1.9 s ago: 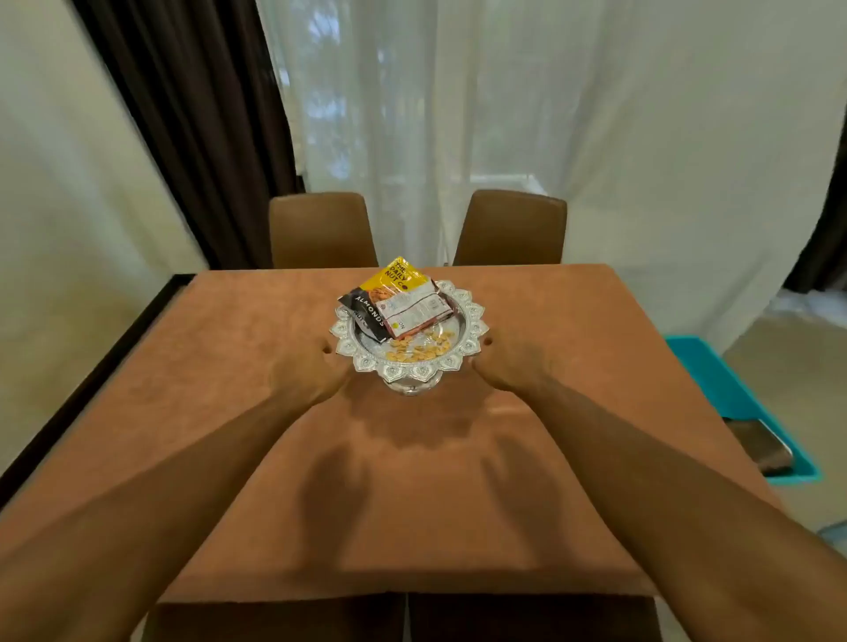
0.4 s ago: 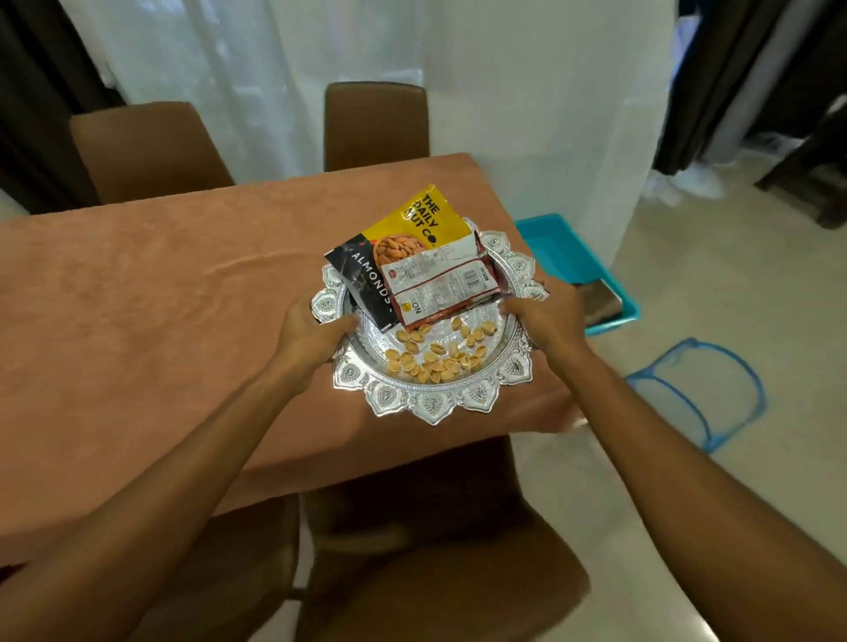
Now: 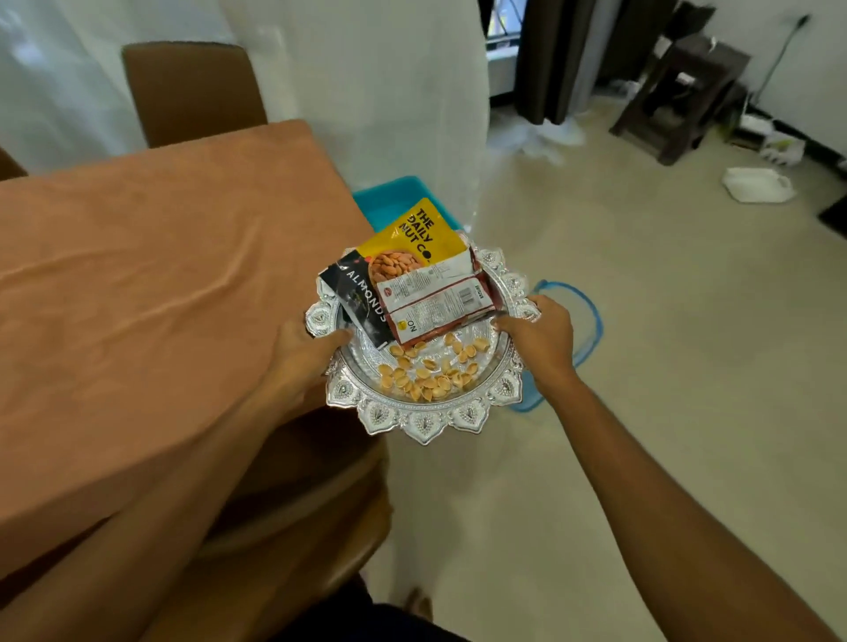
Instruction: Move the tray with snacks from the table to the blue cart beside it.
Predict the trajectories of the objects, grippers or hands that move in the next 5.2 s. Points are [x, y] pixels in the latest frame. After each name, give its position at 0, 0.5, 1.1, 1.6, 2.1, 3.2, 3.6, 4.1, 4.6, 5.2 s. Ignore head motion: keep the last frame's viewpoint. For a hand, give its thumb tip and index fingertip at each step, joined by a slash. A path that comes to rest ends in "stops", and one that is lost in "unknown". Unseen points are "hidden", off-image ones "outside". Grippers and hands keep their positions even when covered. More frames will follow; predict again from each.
silver pedestal tray with snacks: [423, 331] [537, 322] [619, 270] [616, 239] [574, 209] [494, 214] [444, 184] [391, 185] [386, 206] [396, 205]
left hand: [351, 333]/[337, 314] [488, 307]/[468, 294] [593, 262]/[572, 255] [611, 242]/[605, 233] [582, 208]/[558, 218] [512, 215]/[501, 233] [455, 191]/[441, 203] [412, 192]/[397, 204] [402, 209]/[390, 226] [429, 227]/[421, 232]
right hand: [495, 319]/[506, 310] [601, 312]/[615, 303] [684, 245]/[682, 249] [659, 202]/[657, 203] [606, 162]/[595, 163] [500, 163]/[497, 160] [449, 136]/[444, 135] [389, 137]/[384, 137] [378, 160]/[371, 164] [394, 157]/[388, 154]

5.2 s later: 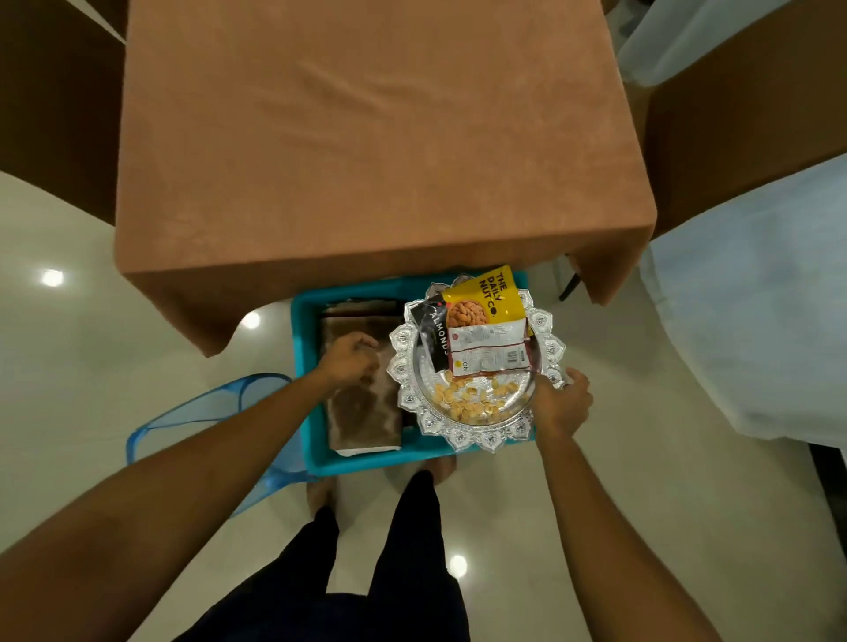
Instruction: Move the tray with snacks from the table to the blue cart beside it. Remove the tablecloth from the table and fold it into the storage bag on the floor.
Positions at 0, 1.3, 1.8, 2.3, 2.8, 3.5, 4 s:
orange tablecloth: [377, 132] [358, 34] outside [331, 9] [378, 13] outside outside
left hand: [372, 367]/[372, 356] [157, 228]/[167, 196] [130, 219]/[163, 201] [140, 168]/[157, 182] [202, 36]/[222, 13] outside outside
right hand: [535, 369]/[561, 370] [179, 248]/[234, 241] [142, 208]/[224, 226] [173, 161]/[254, 174] [217, 66]/[295, 100] outside outside

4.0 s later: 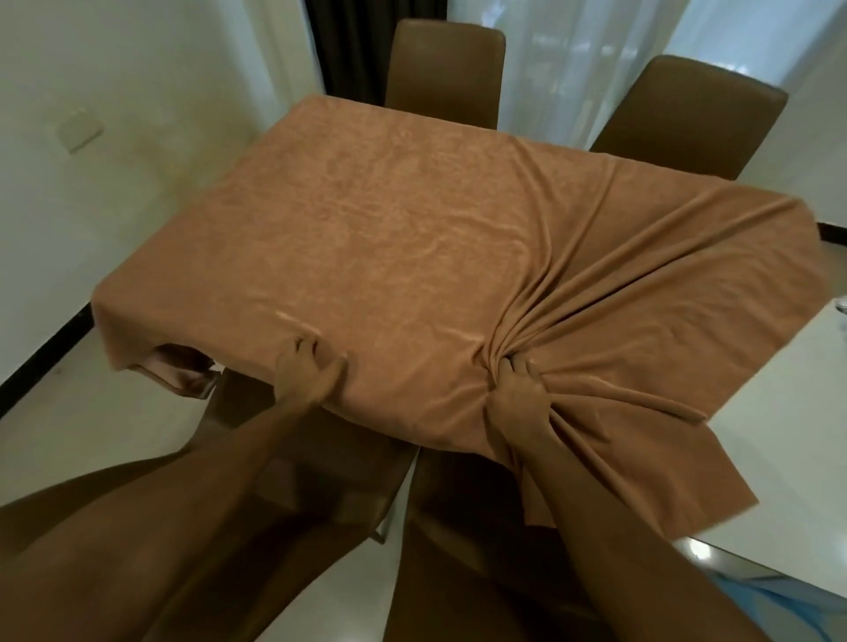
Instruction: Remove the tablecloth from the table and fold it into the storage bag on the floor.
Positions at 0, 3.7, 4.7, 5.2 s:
orange tablecloth: [450, 278] [428, 264] [351, 249] [360, 262]
left hand: [345, 355]/[312, 340] [372, 274]/[393, 298] [201, 179]/[241, 199] [265, 205]/[255, 214]
right hand: [499, 392]/[503, 374] [373, 310]/[447, 290] [320, 205]/[322, 187] unknown

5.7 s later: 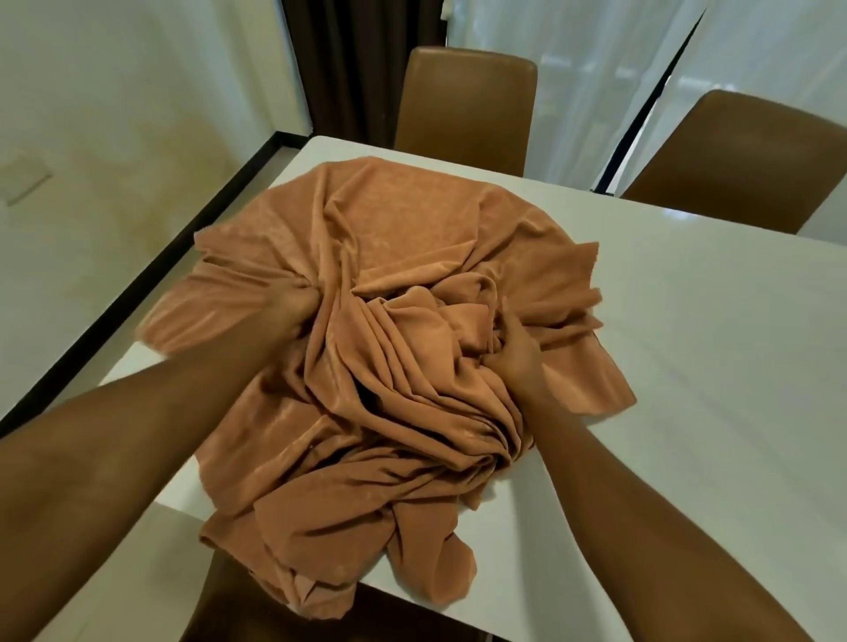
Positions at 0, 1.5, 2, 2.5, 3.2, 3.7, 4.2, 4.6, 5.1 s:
orange tablecloth: [397, 351] hidden [409, 437] [407, 445] [424, 463] [405, 458] [413, 490] [450, 500] [512, 544]

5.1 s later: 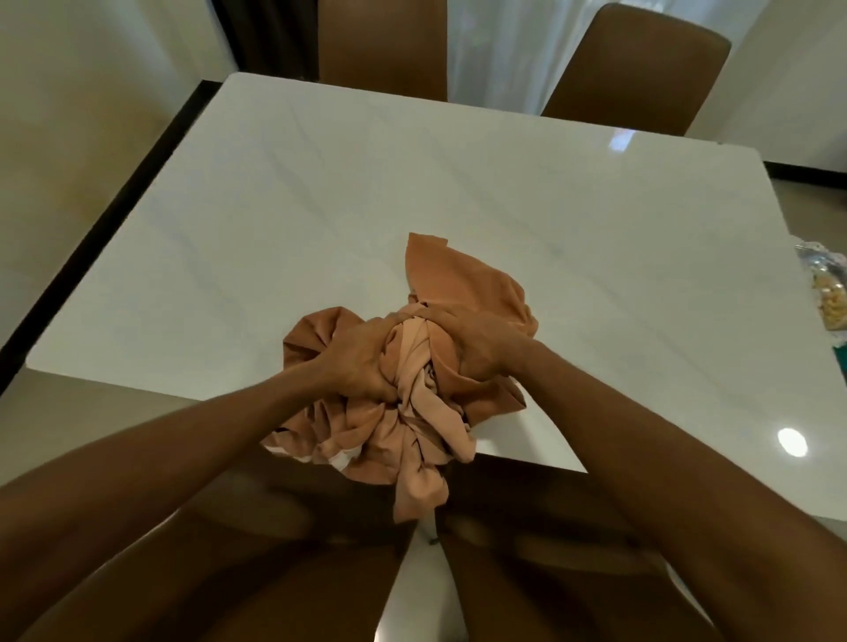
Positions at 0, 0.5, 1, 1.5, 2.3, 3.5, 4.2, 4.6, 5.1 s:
orange tablecloth: [413, 371] [567, 448] outside outside [839, 585] [772, 570] [738, 561] stops
blue mesh storage bag: [779, 534] [779, 534] [779, 534] [779, 534] [765, 544] [784, 573] [748, 559] [777, 557] [791, 560]
left hand: [407, 398]/[413, 316] [614, 491]/[614, 434] outside outside [833, 536]/[817, 532] [814, 561]/[782, 533] [749, 553]/[730, 519] [778, 540]/[758, 521] outside
right hand: [441, 377]/[416, 306] [656, 476]/[652, 420] outside outside outside [843, 569]/[828, 546] outside outside outside

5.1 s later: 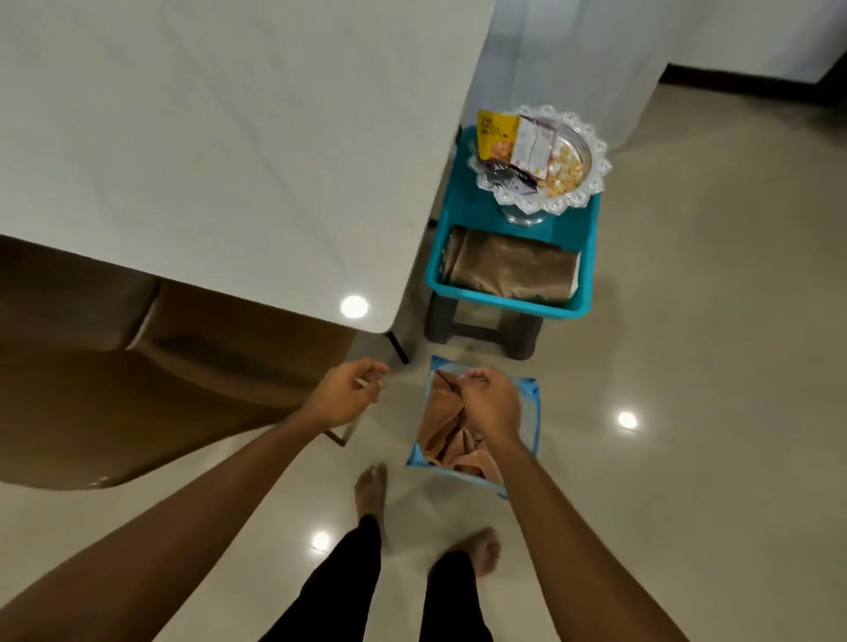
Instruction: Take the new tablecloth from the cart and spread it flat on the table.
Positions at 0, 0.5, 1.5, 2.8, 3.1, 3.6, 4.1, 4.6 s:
brown satin tablecloth: [511, 265] [511, 265] [511, 265] [509, 250] [515, 225] [330, 178] [296, 188] [250, 187]
left hand: [377, 382]/[387, 373] [239, 341]/[251, 333] [476, 280]/[486, 277] [490, 249]/[502, 249] [488, 196]/[502, 195] [295, 131]/[300, 107] [282, 233]/[288, 182] [221, 194]/[210, 173]
right hand: [467, 377]/[462, 383] [351, 334]/[346, 338] [519, 296]/[515, 294] [535, 259]/[526, 245] [542, 219]/[527, 207] [288, 220]/[300, 217] [285, 228]/[309, 206] [279, 213]/[305, 187]

